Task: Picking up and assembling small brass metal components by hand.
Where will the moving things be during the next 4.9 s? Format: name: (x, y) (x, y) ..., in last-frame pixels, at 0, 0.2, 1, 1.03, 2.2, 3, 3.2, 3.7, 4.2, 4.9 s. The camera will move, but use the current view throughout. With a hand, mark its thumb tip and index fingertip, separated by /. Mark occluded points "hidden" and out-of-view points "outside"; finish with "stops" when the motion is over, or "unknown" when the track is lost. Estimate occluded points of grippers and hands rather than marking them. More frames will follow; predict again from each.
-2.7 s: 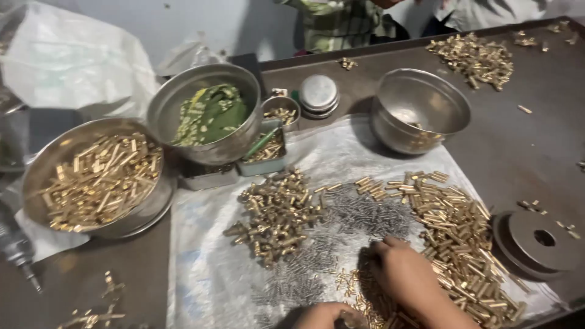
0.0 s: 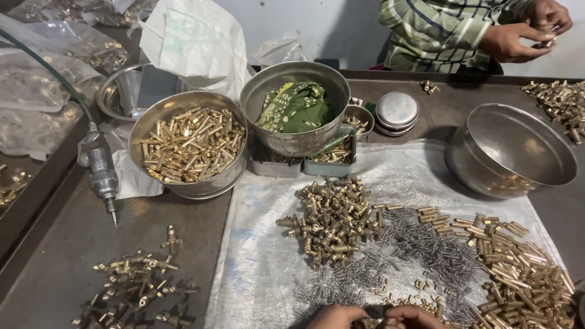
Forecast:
brass valve body: (369, 324) (370, 325) outside outside (321, 289) (323, 290) (324, 289) (321, 284) (323, 284) (356, 298)
left hand: outside/(368, 320) outside/(369, 320) outside outside (334, 297)/(336, 285) (334, 298)/(335, 285) (336, 299)/(337, 288) (329, 302)/(337, 286) (340, 295)/(344, 286) (371, 317)/(375, 301)

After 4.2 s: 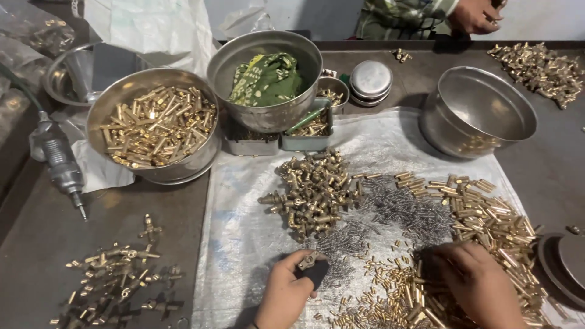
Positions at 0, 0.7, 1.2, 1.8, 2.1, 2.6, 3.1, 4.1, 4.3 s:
brass valve body: (308, 261) (341, 270) (346, 278) (353, 291) (351, 290) (348, 300) hidden hidden hidden
brass tube: hidden hidden (375, 272) (359, 285) hidden hidden hidden hidden hidden
left hand: (325, 269)/(328, 261) (356, 286)/(359, 270) (342, 295)/(347, 277) (347, 307)/(353, 299) (354, 303)/(361, 292) (357, 280)/(362, 301) (345, 265)/(350, 287) (337, 263)/(347, 278) (350, 270)/(352, 290)
right hand: (449, 260)/(451, 245) (415, 252)/(420, 239) (382, 279)/(380, 266) (366, 279)/(366, 276) (362, 284)/(368, 278) (365, 289)/(361, 274) (392, 251)/(392, 240) (354, 287)/(355, 273) (348, 242)/(349, 229)

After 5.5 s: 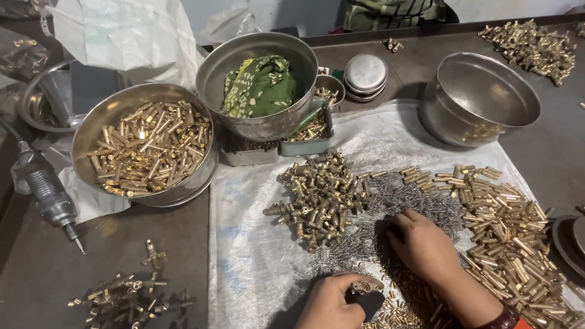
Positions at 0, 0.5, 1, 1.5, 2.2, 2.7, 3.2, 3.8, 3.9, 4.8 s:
brass valve body: (363, 287) (356, 280) (358, 280) (356, 280) (357, 293) (355, 275) (358, 280) (360, 284) (365, 287) hidden
brass tube: hidden hidden hidden hidden hidden hidden hidden (522, 248) (464, 262) hidden
left hand: (373, 298)/(376, 290) (371, 291)/(370, 285) (358, 300)/(369, 284) (358, 301)/(369, 285) (361, 306)/(368, 291) (364, 290)/(372, 273) (369, 295)/(375, 282) (374, 293)/(376, 286) (374, 298)/(378, 286) (372, 298)/(375, 303)
right hand: (389, 235)/(391, 224) (383, 285)/(380, 268) (386, 293)/(376, 270) (379, 287)/(380, 280) (372, 299)/(375, 291) (482, 232)/(480, 218) (461, 264)/(457, 244) (531, 259)/(529, 249) (481, 259)/(473, 252) (376, 309)/(368, 293)

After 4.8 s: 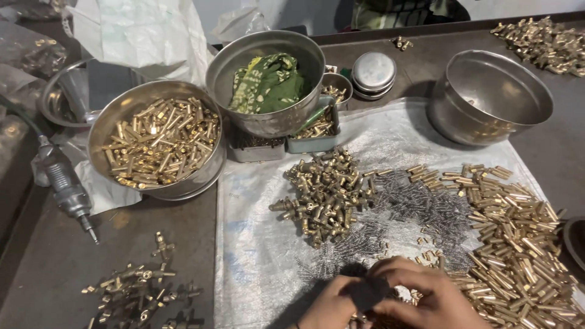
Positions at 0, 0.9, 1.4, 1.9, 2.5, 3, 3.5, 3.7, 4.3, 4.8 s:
brass valve body: hidden hidden hidden hidden hidden (365, 282) (362, 280) (361, 288) (351, 264) (365, 281)
left hand: (377, 295)/(381, 301) (343, 249)/(360, 282) (345, 263)/(353, 276) (380, 301)/(381, 318) (353, 258)/(363, 264) (379, 291)/(377, 287) (371, 289)/(370, 274) (372, 297)/(374, 283) (364, 273)/(368, 261) (369, 299)/(379, 285)
right hand: (380, 306)/(373, 289) (395, 253)/(391, 238) (367, 290)/(368, 277) (349, 242)/(345, 227) (423, 245)/(416, 230) (385, 225)/(381, 213) (379, 282)/(377, 269) (379, 289)/(380, 280) (439, 264)/(447, 251) (404, 264)/(398, 253)

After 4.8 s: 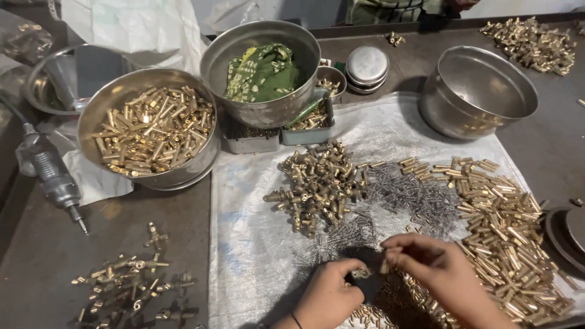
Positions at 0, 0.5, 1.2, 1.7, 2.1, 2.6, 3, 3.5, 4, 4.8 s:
brass valve body: (360, 271) (363, 283) (349, 274) (339, 268) (341, 268) (345, 285) hidden hidden hidden hidden
brass valve body: (276, 196) (276, 196) (276, 196) (276, 196) (276, 196) (276, 196) (276, 196) (289, 199) (336, 241) (362, 281)
brass tube: (386, 264) (372, 275) hidden hidden hidden hidden hidden hidden hidden hidden
left hand: (363, 289)/(374, 276) (371, 300)/(374, 288) (366, 273)/(373, 279) (331, 241)/(352, 263) (334, 241)/(352, 268) (343, 255)/(353, 271) (226, 250)/(214, 242) (275, 211)/(287, 192) (345, 255)/(340, 238) (352, 297)/(362, 277)
right hand: (398, 255)/(392, 244) (384, 279)/(375, 245) (386, 276)/(381, 252) (392, 259)/(386, 241) (384, 256)/(381, 242) (365, 284)/(365, 270) (419, 261)/(421, 252) (423, 276)/(427, 261) (399, 238)/(390, 217) (380, 286)/(376, 276)

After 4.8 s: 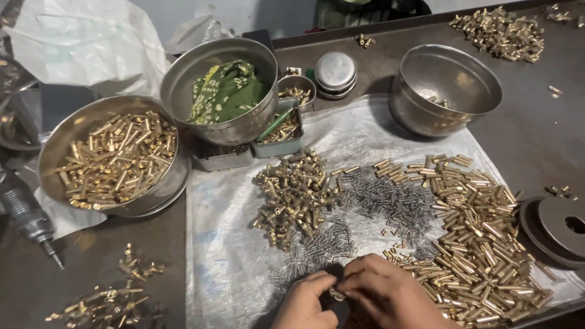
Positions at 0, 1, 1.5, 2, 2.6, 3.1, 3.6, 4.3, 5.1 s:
brass valve body: (336, 292) (321, 285) (327, 288) (327, 291) (322, 291) (321, 296) (322, 310) (303, 292) hidden
brass tube: hidden hidden hidden (346, 292) (347, 269) (331, 286) hidden hidden hidden
left hand: (329, 309)/(338, 288) (339, 295)/(342, 283) (342, 304)/(351, 286) (334, 305)/(341, 298) (334, 304)/(338, 289) (336, 308)/(337, 299) (327, 282)/(338, 294) (303, 261)/(319, 290) (324, 282)/(333, 289)
right hand: (351, 298)/(346, 288) (448, 214)/(440, 196) (437, 216)/(438, 197) (350, 298)/(348, 289) (357, 272)/(350, 259) (340, 293)/(338, 273) (355, 280)/(349, 257) (374, 271)/(365, 252) (337, 301)/(340, 290)

